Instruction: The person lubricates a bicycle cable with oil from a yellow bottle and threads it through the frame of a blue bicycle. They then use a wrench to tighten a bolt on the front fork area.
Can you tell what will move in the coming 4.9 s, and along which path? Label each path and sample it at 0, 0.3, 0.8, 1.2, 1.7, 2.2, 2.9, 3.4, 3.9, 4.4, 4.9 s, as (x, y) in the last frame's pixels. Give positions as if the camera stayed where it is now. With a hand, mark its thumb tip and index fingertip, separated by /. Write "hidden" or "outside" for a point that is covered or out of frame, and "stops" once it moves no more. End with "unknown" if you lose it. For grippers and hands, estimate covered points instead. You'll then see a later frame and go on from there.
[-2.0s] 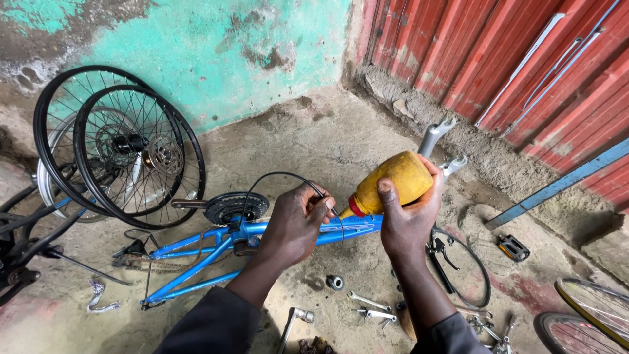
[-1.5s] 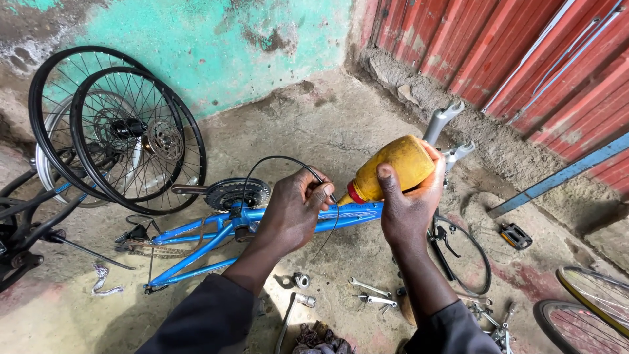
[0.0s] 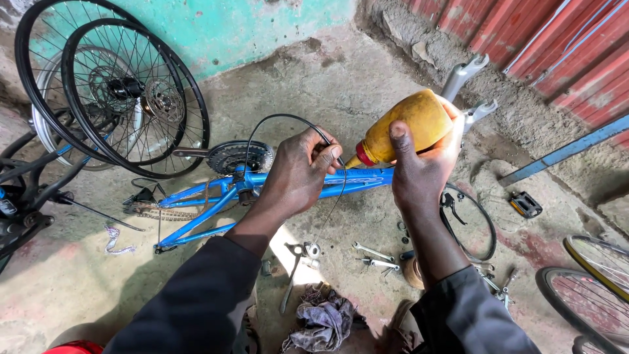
yellow oil bottle with red cap: (405, 128) (407, 125) (406, 124) (404, 125) (403, 133) (438, 128) (382, 230) (393, 229) (385, 226) stops
black cable housing: (278, 115) (279, 114) (279, 112) (277, 111) (275, 108) (273, 105) (273, 110) (293, 108) (290, 107) (284, 107) (280, 105)
black twist shifter with inner cable: (311, 250) (336, 254) (340, 229) (312, 233) (330, 247) (327, 227) (314, 239) (359, 188) (329, 185) (333, 239) (368, 251)
left hand: (332, 147)/(335, 154) (332, 146)/(335, 152) (331, 144)/(335, 150) (331, 143)/(335, 149) (329, 140)/(334, 146) (332, 138)/(336, 144) (327, 137)/(330, 143) (338, 143)/(336, 145) (336, 141)/(335, 141) (334, 140)/(334, 140) (330, 133)/(332, 137)
right hand: (396, 122)/(436, 98) (400, 119)/(442, 94) (400, 118)/(443, 92) (400, 117)/(436, 95) (405, 123)/(436, 103) (446, 135)/(467, 116) (383, 225)/(381, 226) (382, 231)/(401, 228) (344, 247)/(362, 239) (321, 250)/(337, 228) (359, 260)/(365, 242)

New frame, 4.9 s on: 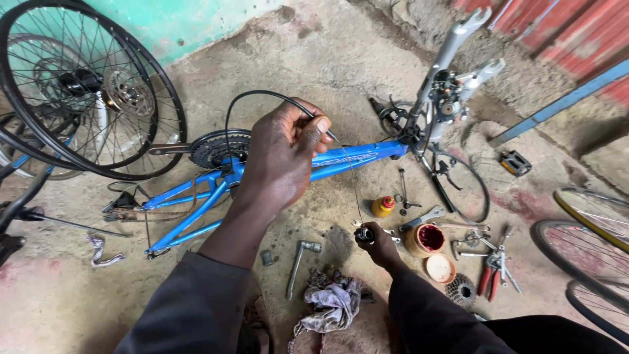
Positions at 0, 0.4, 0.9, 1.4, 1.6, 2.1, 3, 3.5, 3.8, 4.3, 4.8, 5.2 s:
black cable housing: (258, 91) (242, 91) (241, 90) (243, 98) (255, 98) (305, 113) (298, 143) (322, 130) (320, 112) (328, 119) (345, 99) (326, 94)
black twist shifter with inner cable: (365, 235) (389, 252) (405, 244) (365, 251) (361, 253) (364, 257) (375, 273) (380, 232) (381, 233) (361, 265) (417, 260) (380, 236)
left hand: (322, 121)/(325, 125) (306, 113)/(310, 118) (306, 113)/(310, 118) (315, 122)/(318, 127) (323, 126)/(327, 131) (370, 150)/(369, 153) (387, 196)/(380, 188) (304, 139)/(318, 139) (329, 145)/(337, 137) (448, 176)/(443, 172) (442, 149)/(453, 163) (424, 150)/(436, 162)
right hand: (356, 245)/(360, 226) (393, 267)/(393, 246) (403, 260)/(407, 239) (358, 263)/(368, 244) (355, 266)/(365, 248) (421, 114)/(408, 110) (351, 132)/(347, 136) (400, 112)/(384, 119) (403, 102)/(385, 108) (408, 111)/(389, 111) (445, 214)/(439, 210) (417, 233)/(384, 227)

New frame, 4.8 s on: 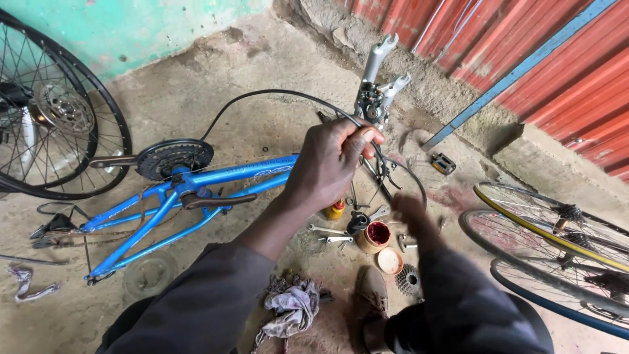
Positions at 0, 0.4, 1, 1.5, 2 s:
black cable housing: (290, 92) (274, 89) (212, 82) (262, 106) (272, 135)
black twist shifter with inner cable: (358, 223) (337, 227) (391, 196) outside outside
left hand: (369, 131)/(379, 142) (356, 133)/(367, 143) (259, 90)/(271, 91) (300, 112)/(278, 116) (344, 152)/(345, 136)
right hand: (392, 203)/(387, 201) (369, 221)/(340, 219) (404, 196)/(394, 195) outside outside

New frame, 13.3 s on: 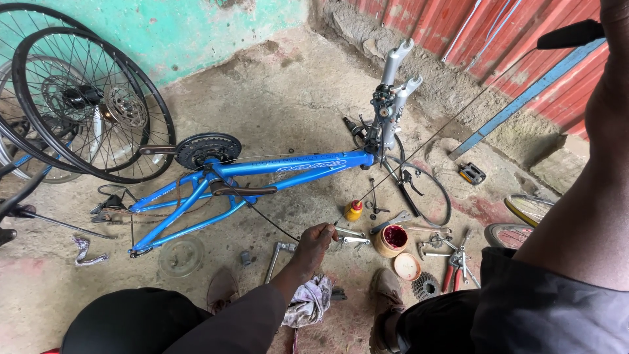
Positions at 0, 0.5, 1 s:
black twist shifter with inner cable: (585, 31) (583, 30) (459, 14)
left hand: (332, 228)/(335, 241) (334, 230)/(341, 239) (338, 239)/(341, 250)
right hand: (625, 12)/outside (622, 12)/outside (406, 16)/outside

